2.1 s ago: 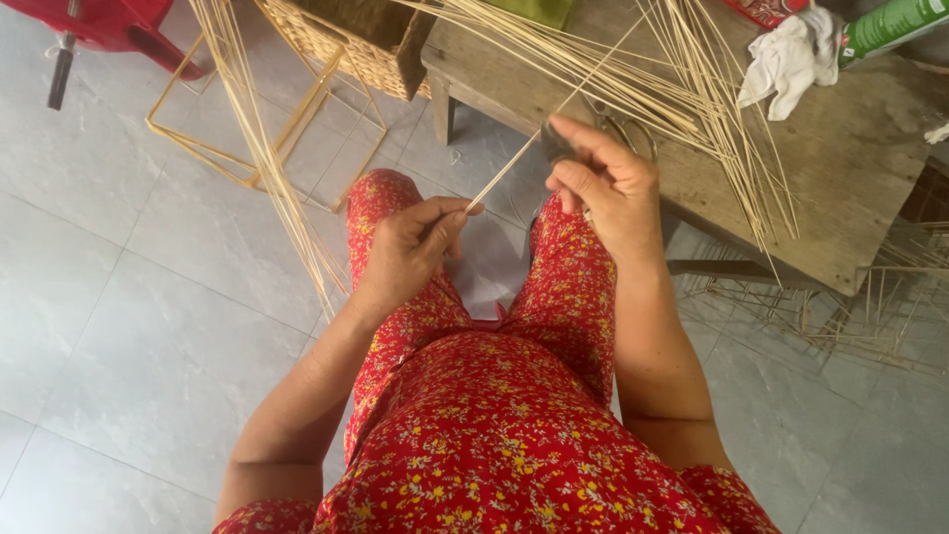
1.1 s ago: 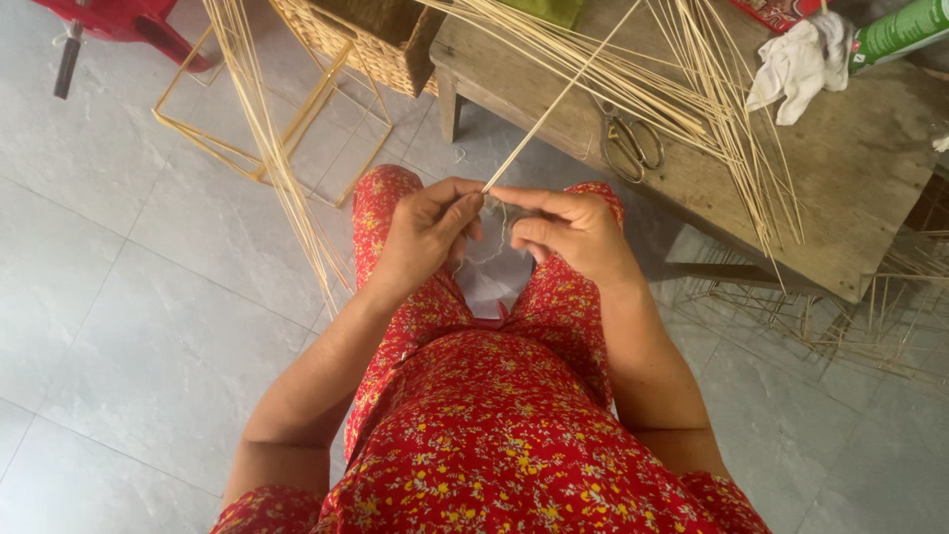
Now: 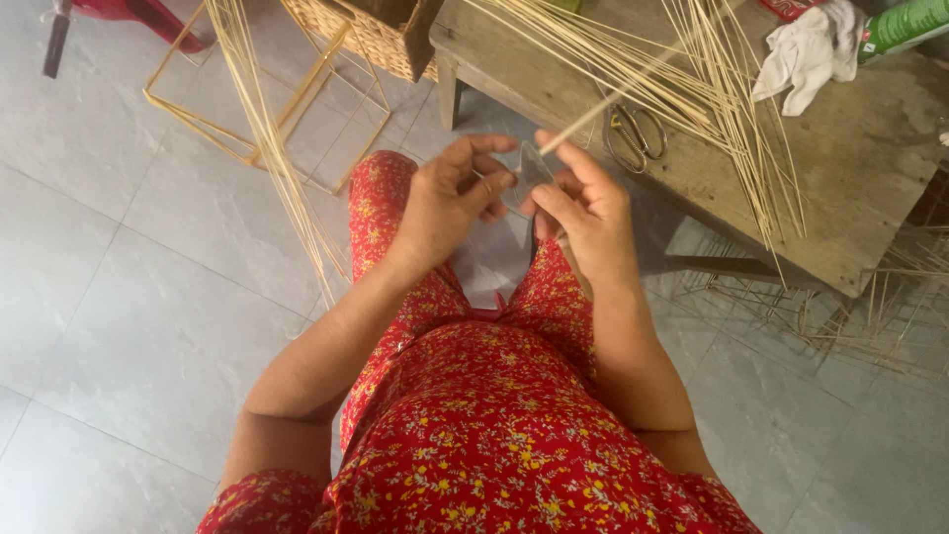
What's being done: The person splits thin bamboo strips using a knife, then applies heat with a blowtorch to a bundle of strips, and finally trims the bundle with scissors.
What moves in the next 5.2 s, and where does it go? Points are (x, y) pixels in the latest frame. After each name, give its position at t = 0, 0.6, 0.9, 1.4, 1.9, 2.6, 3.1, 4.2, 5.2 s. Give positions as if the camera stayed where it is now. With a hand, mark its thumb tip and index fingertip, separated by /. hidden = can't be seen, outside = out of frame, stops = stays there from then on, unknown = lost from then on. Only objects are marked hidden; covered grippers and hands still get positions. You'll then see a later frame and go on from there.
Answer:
knife with wooden handle: (549, 208) (659, 182) (678, 185) (563, 217) (660, 174) (544, 216) (652, 183) (553, 208) (510, 203)
thin bamboo strip: (608, 101) (465, 217) (475, 178) (513, 173) (465, 213) (550, 156) (537, 160) (555, 140) (556, 113)
left hand: (507, 178)/(507, 143) (446, 228)/(454, 230) (440, 209)/(450, 210) (472, 206)/(482, 202) (449, 224)/(458, 228) (477, 208)/(485, 209) (470, 207)/(482, 210) (473, 199)/(484, 200) (478, 197)/(486, 206)
right hand: (538, 194)/(544, 141) (664, 127)/(666, 117) (695, 131)/(713, 89) (549, 183)/(548, 145) (677, 108)/(682, 88) (533, 191)/(525, 170) (666, 118)/(666, 93) (540, 176)/(531, 155) (503, 194)/(494, 171)

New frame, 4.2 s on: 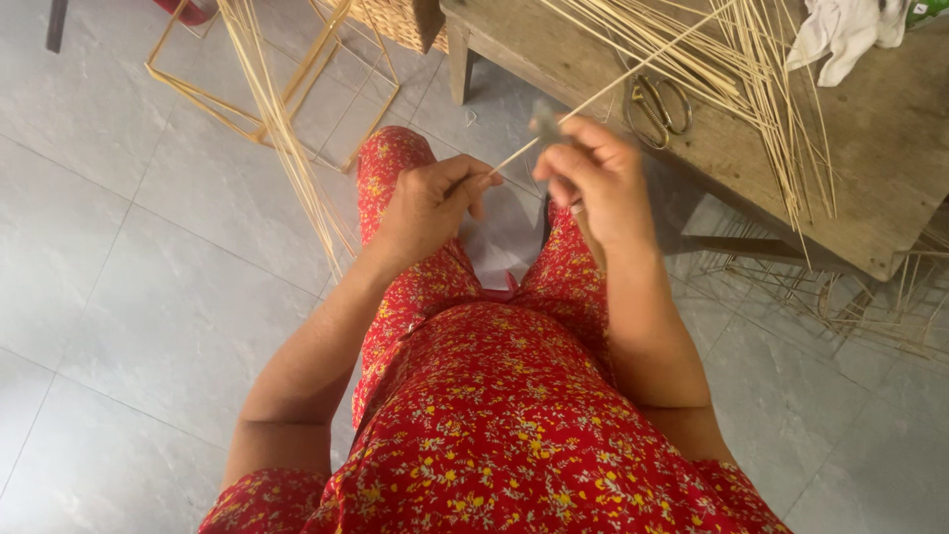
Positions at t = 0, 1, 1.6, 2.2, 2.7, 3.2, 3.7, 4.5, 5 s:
knife with wooden handle: (568, 187) (523, 182) (598, 201) (525, 239) (605, 196) (610, 196) (551, 215) (634, 181) (600, 192)
thin bamboo strip: (571, 114) (572, 85) (484, 52) (261, 71) (377, 122) (474, 173) (496, 176) (467, 201) (442, 220)
left hand: (484, 178)/(495, 179) (489, 176)/(497, 185) (474, 150)/(491, 142) (519, 146)/(537, 140) (452, 210)/(466, 190) (463, 183)/(476, 168) (483, 190)/(487, 190) (442, 218)/(452, 211) (465, 207)/(476, 207)
right hand: (554, 153)/(546, 131) (515, 173)/(506, 148) (596, 145)/(579, 127) (528, 175)/(492, 132) (610, 146)/(610, 100) (610, 140)/(612, 89) (531, 167)/(518, 154) (638, 126)/(634, 115) (604, 143)/(597, 131)

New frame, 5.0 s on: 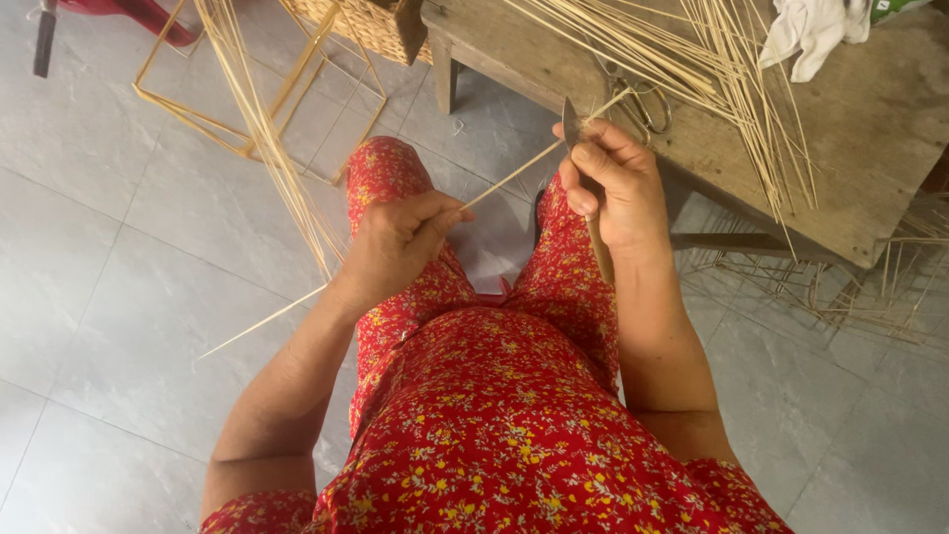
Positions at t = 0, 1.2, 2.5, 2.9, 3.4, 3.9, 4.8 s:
knife with wooden handle: (584, 193) (573, 182) (647, 154) (535, 219) (665, 175) (558, 209) (555, 211)
thin bamboo strip: (430, 227) (415, 235) (438, 211) (446, 205) (409, 200) (465, 186) (472, 182)
left hand: (452, 212)/(463, 212) (440, 214)/(450, 218) (432, 215)/(443, 214) (463, 194)/(473, 195) (427, 196)/(434, 199) (457, 192)/(467, 194) (469, 186)/(479, 189)
right hand: (585, 144)/(578, 133) (565, 128)/(556, 112) (667, 81)/(660, 68) (515, 179)/(508, 152) (691, 110)/(694, 86) (545, 157)/(535, 142) (542, 159)/(533, 144)

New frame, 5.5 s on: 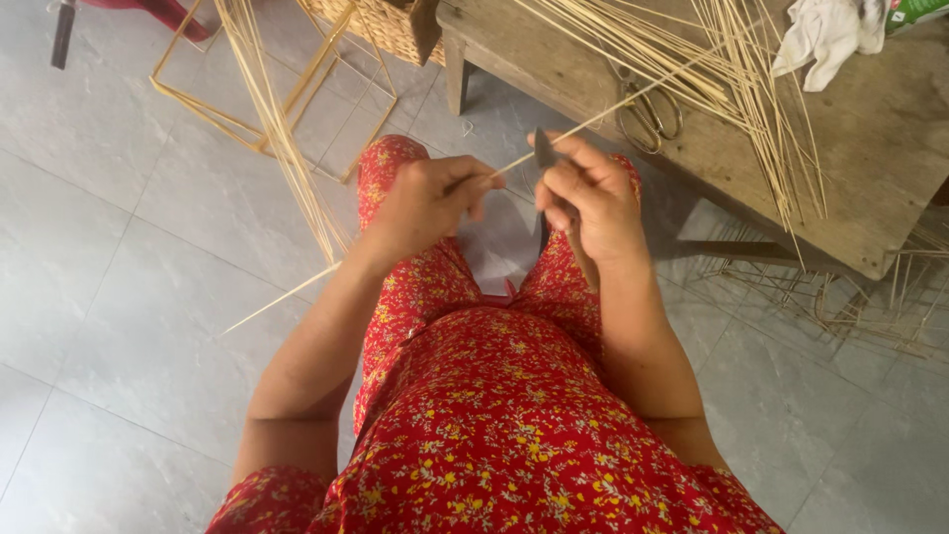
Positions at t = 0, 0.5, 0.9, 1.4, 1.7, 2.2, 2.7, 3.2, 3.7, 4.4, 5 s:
knife with wooden handle: (564, 208) (547, 211) (600, 185) (550, 202) (628, 172) (588, 209) (589, 213) (578, 217) (575, 217) (577, 218) (583, 227)
thin bamboo strip: (482, 182) (532, 150) (535, 149) (535, 141) (494, 180) (275, 123) hidden hidden hidden hidden hidden
left hand: (482, 183)/(494, 180) (477, 186)/(486, 187) (474, 184)/(484, 185) (476, 186)/(487, 185) (453, 203)/(464, 205) (273, 112)/(271, 101) (276, 126)/(268, 119) (304, 74)/(294, 61) (557, 2)/outside outside (714, 70)/(755, 27)
right hand: (554, 173)/(541, 142) (533, 171)/(526, 153) (599, 131)/(599, 100) (539, 162)/(534, 139) (646, 110)/(643, 96) (586, 162)/(579, 150) (586, 169)/(579, 155) (579, 178)/(561, 159) (574, 182)/(549, 165) (574, 183)/(549, 164) (579, 180)/(565, 177)

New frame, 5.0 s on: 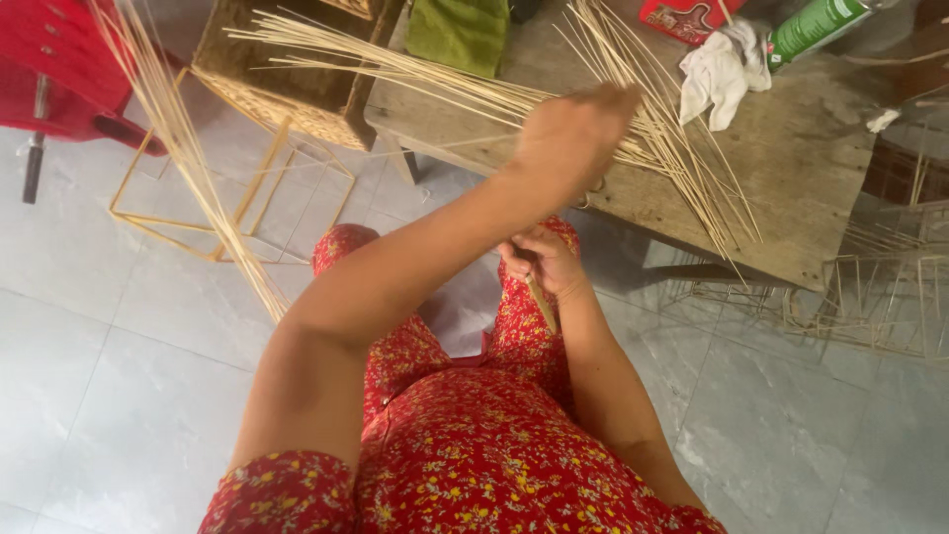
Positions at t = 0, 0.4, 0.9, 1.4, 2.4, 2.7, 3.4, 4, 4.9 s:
knife with wooden handle: (531, 279) (520, 280) (513, 277) (596, 233) (540, 262) (580, 238) (509, 282) (512, 273) (507, 279)
thin bamboo strip: (474, 141) (456, 191) (446, 254) (402, 281) (417, 269) (408, 280) (414, 269) (456, 234) (469, 228)
left hand: (606, 133)/(629, 95) (438, 213)/(435, 214) (437, 265)/(431, 261) (390, 287)/(392, 287) (400, 279)/(402, 281) (390, 287)/(392, 288) (427, 259)/(429, 248) (418, 266)/(419, 265) (424, 268)/(431, 261)
right hand: (520, 235)/(506, 235) (505, 241)/(491, 226) (493, 237)/(480, 219) (597, 178)/(591, 166) (523, 218)/(514, 201) (574, 187)/(570, 171) (484, 239)/(471, 217) (488, 231)/(476, 215) (479, 236)/(467, 215)

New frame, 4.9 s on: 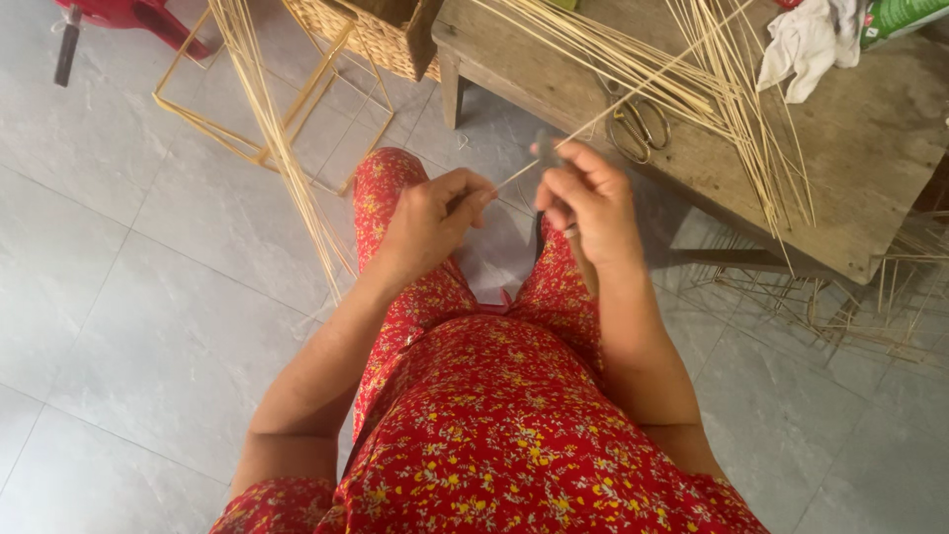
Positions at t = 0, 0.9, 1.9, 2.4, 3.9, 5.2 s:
knife with wooden handle: (566, 220) (557, 217) (635, 189) (597, 206) (543, 223) (541, 221)
thin bamboo strip: (537, 160) (567, 134) (570, 151) (571, 149) (608, 108) (622, 116)
right hand: (546, 170)/(537, 146) (542, 171)/(534, 141) (634, 126)/(632, 102) (583, 152)/(576, 126) (525, 183)/(517, 165) (520, 173)/(511, 155)

